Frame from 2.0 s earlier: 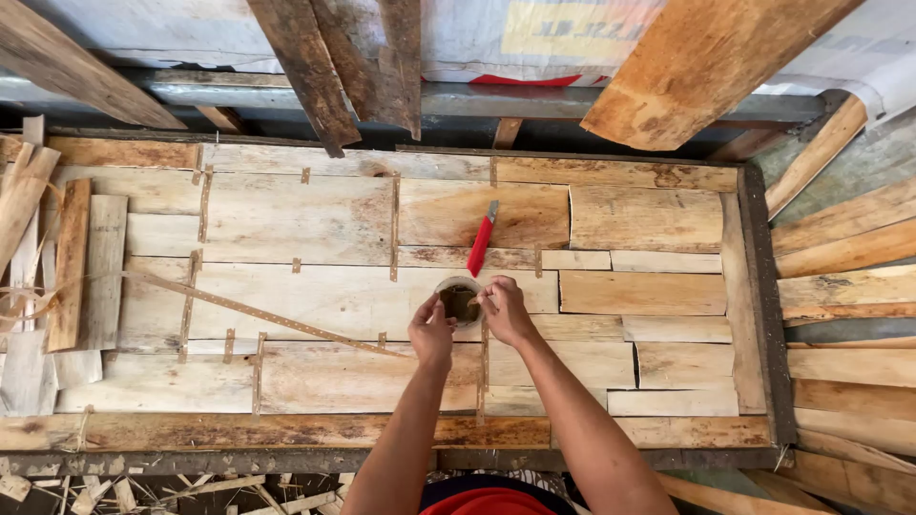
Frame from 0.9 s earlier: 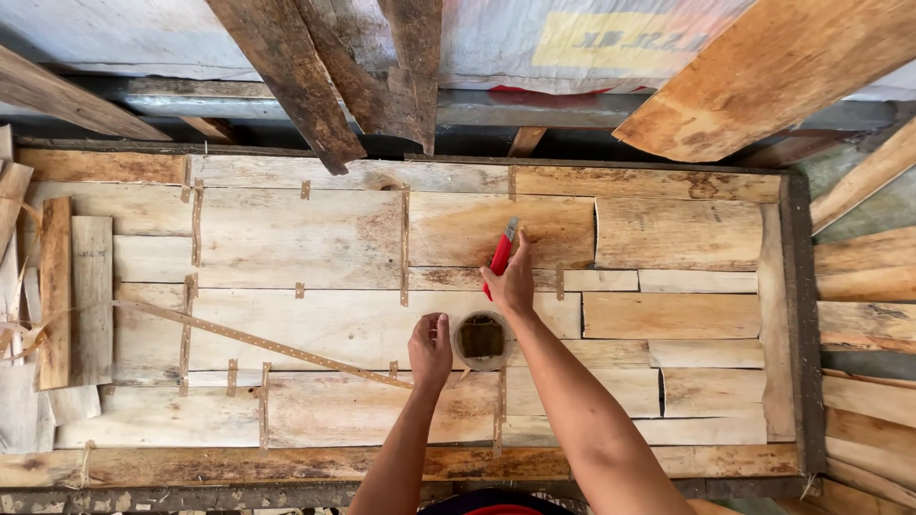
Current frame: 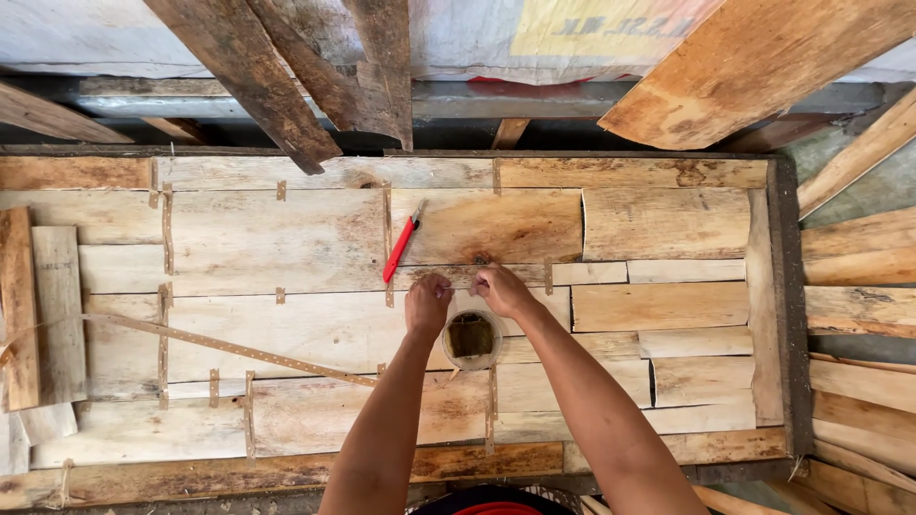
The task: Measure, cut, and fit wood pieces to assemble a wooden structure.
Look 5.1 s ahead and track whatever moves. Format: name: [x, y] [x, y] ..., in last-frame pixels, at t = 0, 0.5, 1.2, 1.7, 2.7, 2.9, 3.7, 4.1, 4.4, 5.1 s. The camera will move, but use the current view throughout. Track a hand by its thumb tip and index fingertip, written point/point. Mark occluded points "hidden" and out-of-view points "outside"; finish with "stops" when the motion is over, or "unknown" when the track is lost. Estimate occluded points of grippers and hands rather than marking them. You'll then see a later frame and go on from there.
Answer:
left hand: [451, 290]/[446, 286] [459, 295]/[448, 287] [466, 296]/[447, 287] [470, 296]/[441, 279] [470, 293]/[440, 276] [464, 297]/[444, 277] [465, 297]/[447, 281] [465, 297]/[446, 280] [465, 297]/[446, 283] [425, 382]/[414, 366]
right hand: [476, 290]/[477, 292] [473, 291]/[474, 293] [475, 286]/[475, 289] [473, 285]/[474, 287] [466, 281]/[481, 277] [464, 284]/[482, 273] [469, 291]/[483, 274] [464, 274]/[483, 270] [466, 275]/[483, 273] [483, 321]/[496, 308]

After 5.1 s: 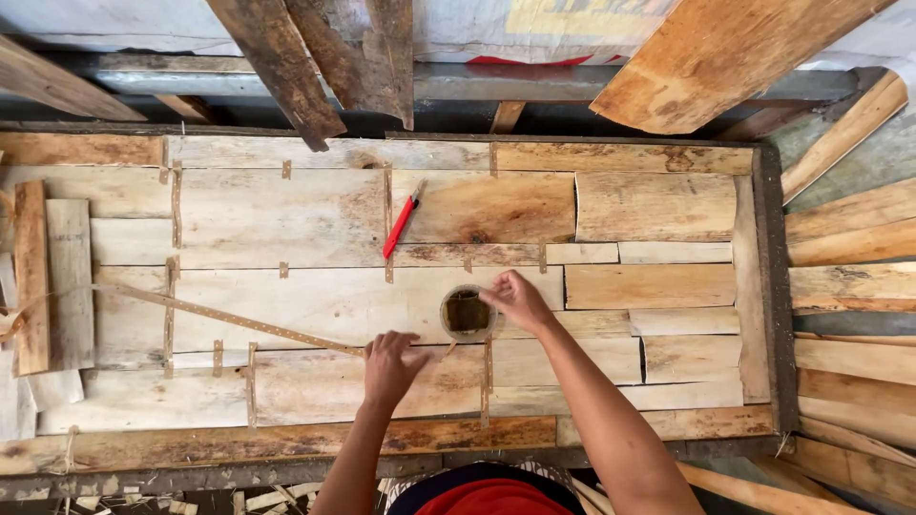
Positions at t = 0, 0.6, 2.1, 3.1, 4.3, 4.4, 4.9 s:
clear plastic cup with sponge: [468, 312] [437, 304] stops
long brown paper tape strip: [236, 319] [257, 350] [293, 349] [297, 350] [308, 350] stops
medium brown paper tape strip: hidden hidden [569, 341] [473, 341] [459, 336] [452, 335] [447, 316]
left hand: [426, 353]/[416, 338] [452, 367]/[450, 362] [475, 370]/[471, 367] [459, 370]/[457, 341] [445, 333]/[460, 351] [440, 332]/[450, 349] [433, 327]/[444, 343]
right hand: [482, 295]/[495, 284] [457, 373]/[455, 359] [482, 368]/[484, 362] [478, 333]/[469, 338] [455, 318]/[451, 321] [453, 317]/[448, 314] [450, 307]/[449, 302]

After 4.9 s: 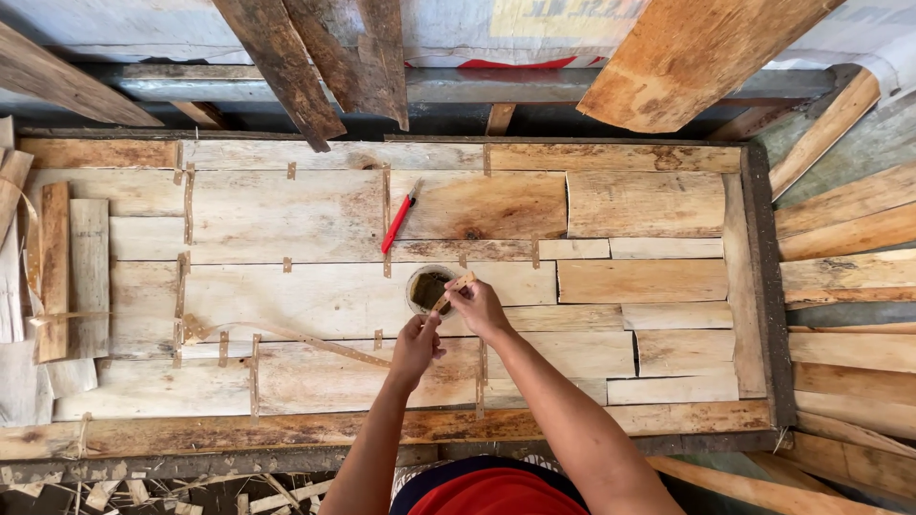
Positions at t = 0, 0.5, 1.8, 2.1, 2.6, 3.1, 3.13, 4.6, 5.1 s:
clear plastic cup with sponge: [431, 290] [430, 293] [462, 285] [465, 286] [462, 286] [463, 286] [463, 286] [464, 291] [461, 294]
medium brown paper tape strip: [442, 303] [436, 292] [483, 274] [486, 277] [485, 279] [486, 281] [486, 281] [459, 338] [457, 339]
left hand: [429, 313]/[440, 329] [428, 308]/[424, 319] [462, 295]/[452, 287] [461, 298]/[451, 284] [462, 300]/[451, 285] [462, 297]/[449, 284] [463, 297]/[449, 285] [447, 380]/[448, 366] [448, 387]/[444, 373]
right hand: [445, 294]/[445, 290] [446, 293]/[460, 266] [463, 288]/[489, 275] [461, 290]/[486, 278] [461, 290]/[485, 277] [464, 289]/[487, 280] [463, 290]/[487, 280] [460, 287]/[484, 280] [461, 284]/[477, 279]

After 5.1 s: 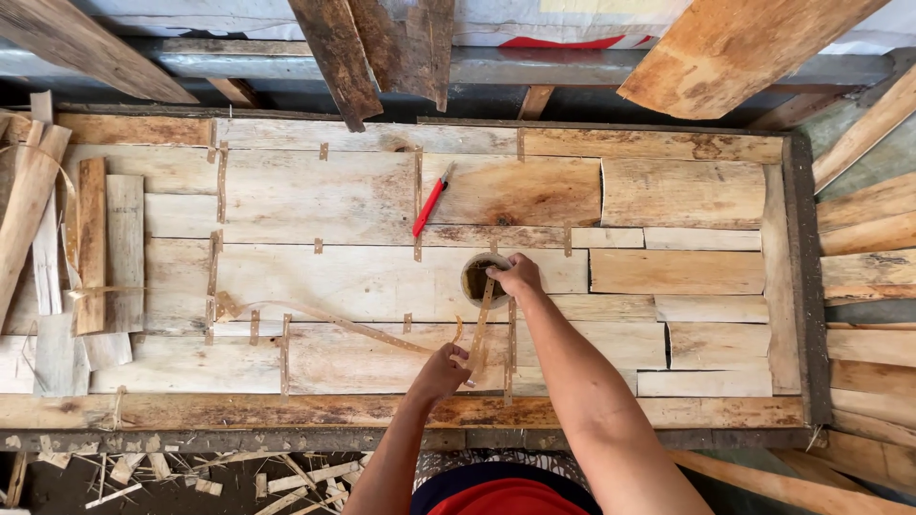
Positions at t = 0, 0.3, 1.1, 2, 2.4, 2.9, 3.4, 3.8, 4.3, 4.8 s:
medium brown paper tape strip: [481, 326] [481, 325] [500, 323] [647, 311] [716, 284] [718, 270] [720, 264] [721, 263] [726, 267] [726, 256]
left hand: [471, 373]/[466, 359] [468, 378]/[464, 363] [483, 377]/[483, 366] [634, 357]/[632, 360] [707, 327]/[701, 325] [709, 311]/[707, 311] [712, 212]/[713, 188] [720, 197]/[711, 174] [698, 203]/[728, 171] [716, 204]/[743, 167]
right hand: [486, 271]/[502, 266] [483, 273]/[501, 263] [509, 266]/[521, 263] [661, 249]/[665, 252] [725, 219]/[732, 219] [725, 209]/[734, 209] [733, 206]/[740, 205] [731, 207]/[739, 206] [744, 207]/[742, 208] [768, 200]/[765, 200]

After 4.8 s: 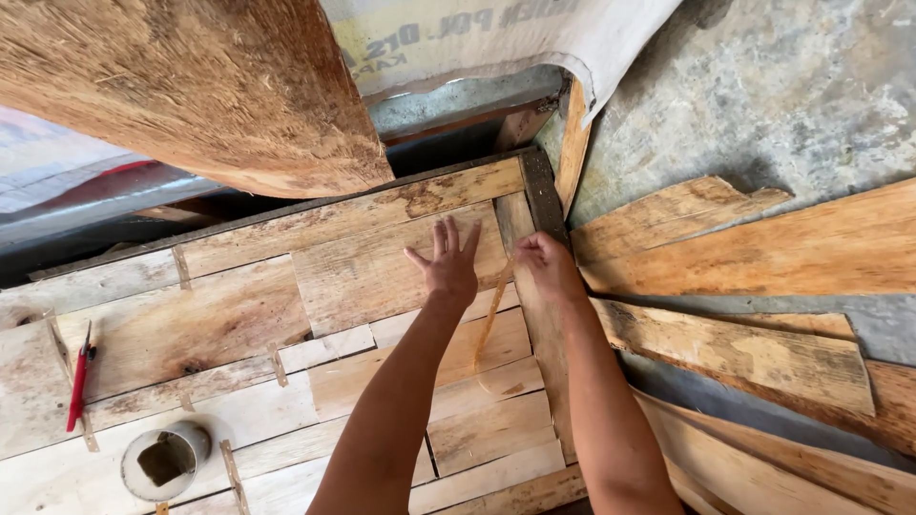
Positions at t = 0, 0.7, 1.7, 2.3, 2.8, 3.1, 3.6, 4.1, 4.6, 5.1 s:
medium brown paper tape strip: [487, 329] [487, 301] [508, 283] stops
left hand: [457, 273]/[477, 219] [468, 266]/[477, 222] [466, 264]/[486, 215] [465, 269]/[487, 215] [468, 267]/[486, 213] [466, 264]/[490, 209] [468, 263]/[489, 211] [468, 265]/[489, 212] [466, 267]/[490, 213] [469, 259]/[489, 211]
right hand: [519, 248]/[518, 246] [496, 219]/[504, 216] [501, 202]/[501, 201] [489, 195]/[491, 192] [487, 190]/[490, 187] [485, 188]/[490, 186] [483, 187]/[488, 185] [485, 184]/[490, 175] [509, 194]/[497, 182] [485, 202]/[505, 199]

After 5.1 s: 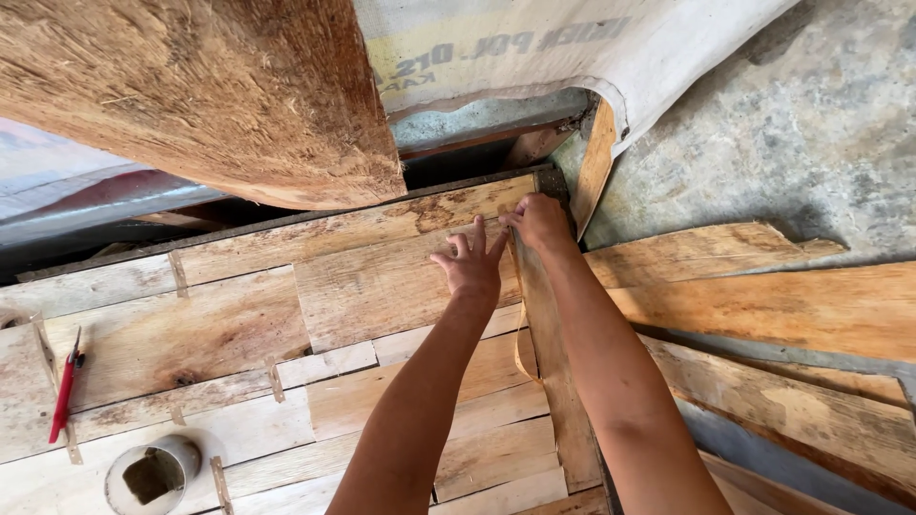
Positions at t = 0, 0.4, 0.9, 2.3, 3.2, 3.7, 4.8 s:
right hand: [500, 219]/[520, 216] [498, 224]/[522, 215] [497, 218]/[520, 214] [510, 246]/[530, 243] [506, 253]/[528, 240] [510, 257]/[530, 244] [523, 296]/[528, 256]

